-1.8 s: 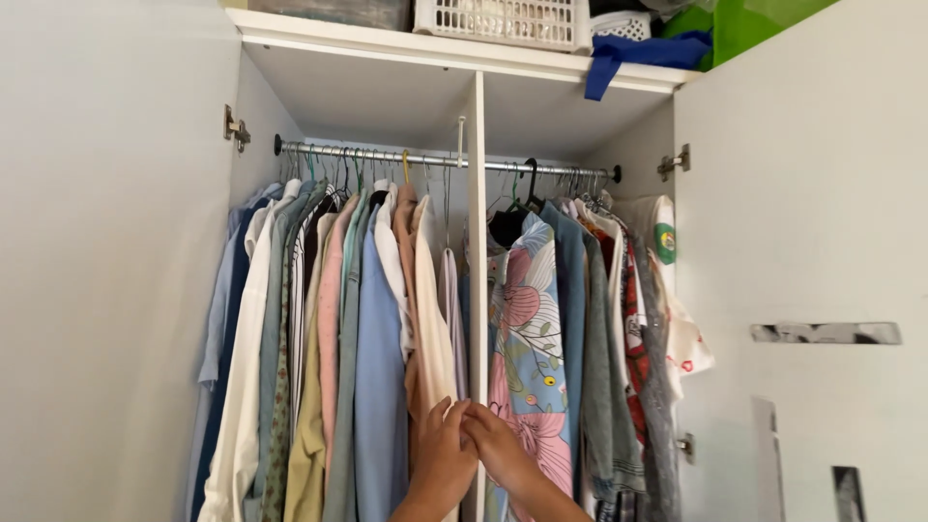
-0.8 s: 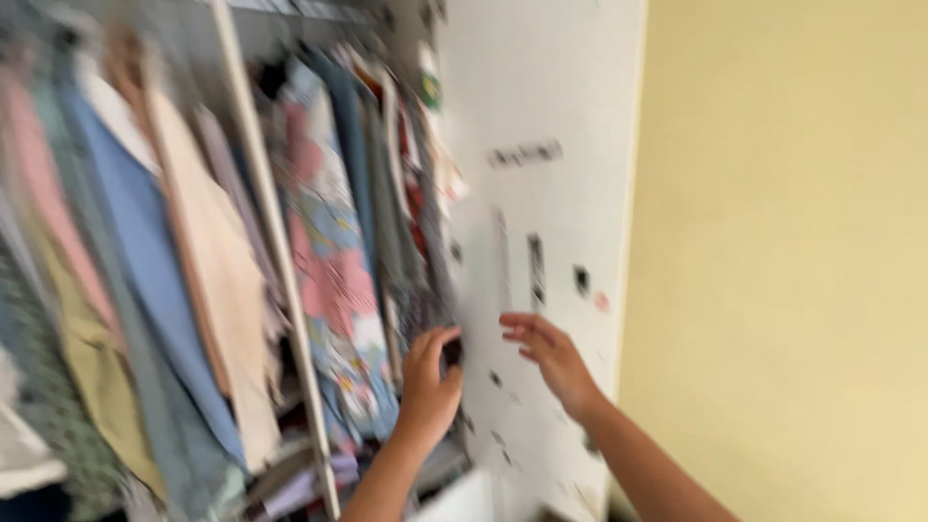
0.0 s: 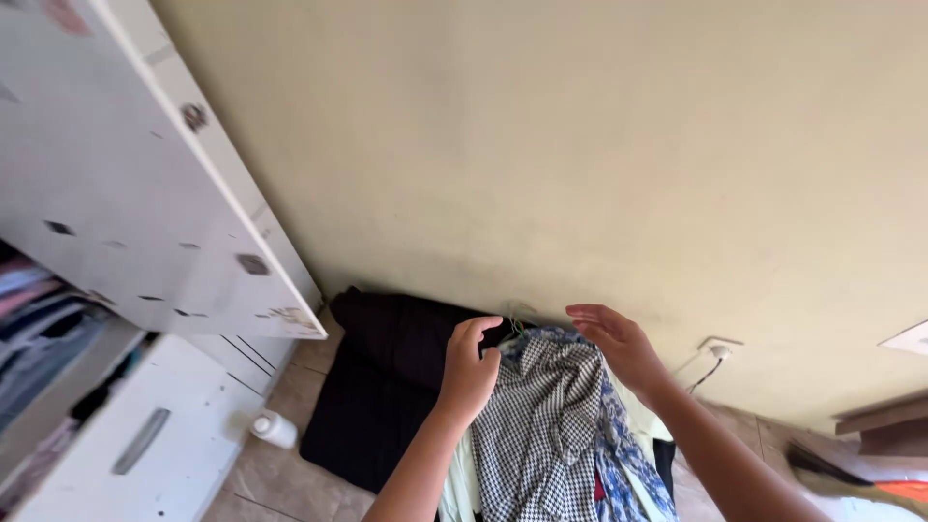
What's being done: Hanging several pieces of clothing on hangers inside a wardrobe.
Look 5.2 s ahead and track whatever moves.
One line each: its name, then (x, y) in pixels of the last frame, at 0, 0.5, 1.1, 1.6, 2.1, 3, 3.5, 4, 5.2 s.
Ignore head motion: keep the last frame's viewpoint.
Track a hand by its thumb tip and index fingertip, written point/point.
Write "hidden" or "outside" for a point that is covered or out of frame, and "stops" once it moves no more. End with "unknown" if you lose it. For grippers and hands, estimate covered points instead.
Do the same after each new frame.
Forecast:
black and white houndstooth shirt on a wire hanger: (539, 432) (539, 432) (537, 422) (540, 426) (554, 416) (227, 508) hidden hidden hidden
left hand: (493, 351)/(497, 322) (491, 413)/(492, 396) (499, 399)/(493, 387) (505, 397)/(501, 391) (502, 410)/(496, 404) (173, 351)/(158, 339) outside unknown
right hand: (583, 326)/(570, 311) (582, 384)/(578, 371) (570, 375)/(565, 353) (584, 378)/(575, 366) (590, 373)/(581, 356) (388, 234)/(392, 197) outside outside unknown

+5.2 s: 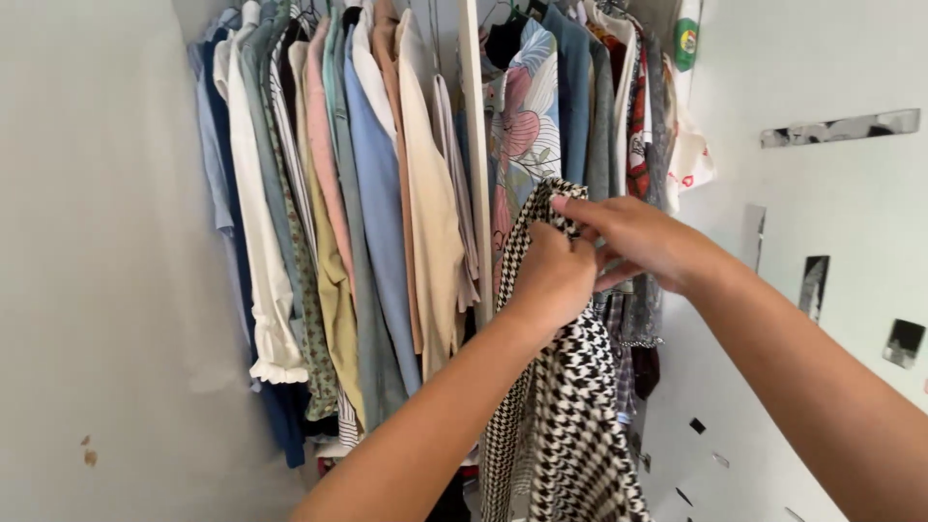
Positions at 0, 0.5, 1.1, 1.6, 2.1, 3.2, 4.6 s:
black and white houndstooth shirt on a wire hanger: (563, 399) (634, 364) (724, 316) (612, 263) (538, 184) (514, 182) (511, 178)
left hand: (583, 235)/(564, 241) (708, 229)/(635, 198) (801, 154)/(715, 129) (668, 103)/(592, 70) (597, 27)/outside (508, 20)/outside (498, 27)/(488, 9)
right hand: (559, 200)/(561, 239) (633, 177)/(636, 196) (677, 116)/(684, 142) (583, 52)/(607, 56) outside (493, 23)/(508, 18) outside

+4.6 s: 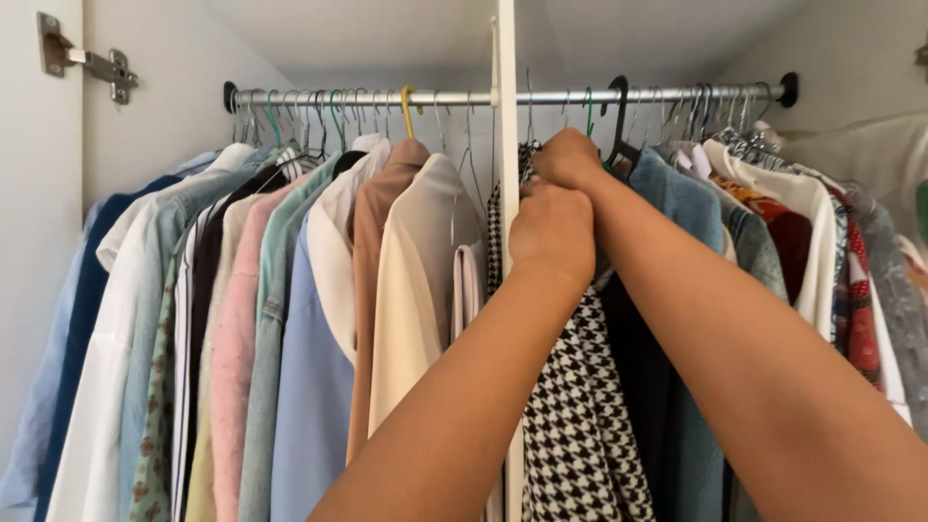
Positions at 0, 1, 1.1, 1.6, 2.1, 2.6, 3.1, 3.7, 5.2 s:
black and white houndstooth shirt on a wire hanger: (577, 406) (533, 438) (537, 437) (541, 420) (542, 415) outside stops
blue and pink floral shirt on a hanger: hidden (613, 373) (622, 372) (585, 384) (581, 358) (572, 289) stops
left hand: (564, 216)/(551, 193) (547, 215)/(519, 195) (567, 208)/(538, 190) (568, 210)/(548, 175) (533, 200)/(521, 169) (314, 342)/(344, 310) outside outside unknown
right hand: (539, 162)/(551, 164) (641, 191)/(613, 172) (626, 173)/(610, 162) (578, 189)/(572, 164) (571, 185)/(557, 173) (707, 330)/(653, 302) outside unknown

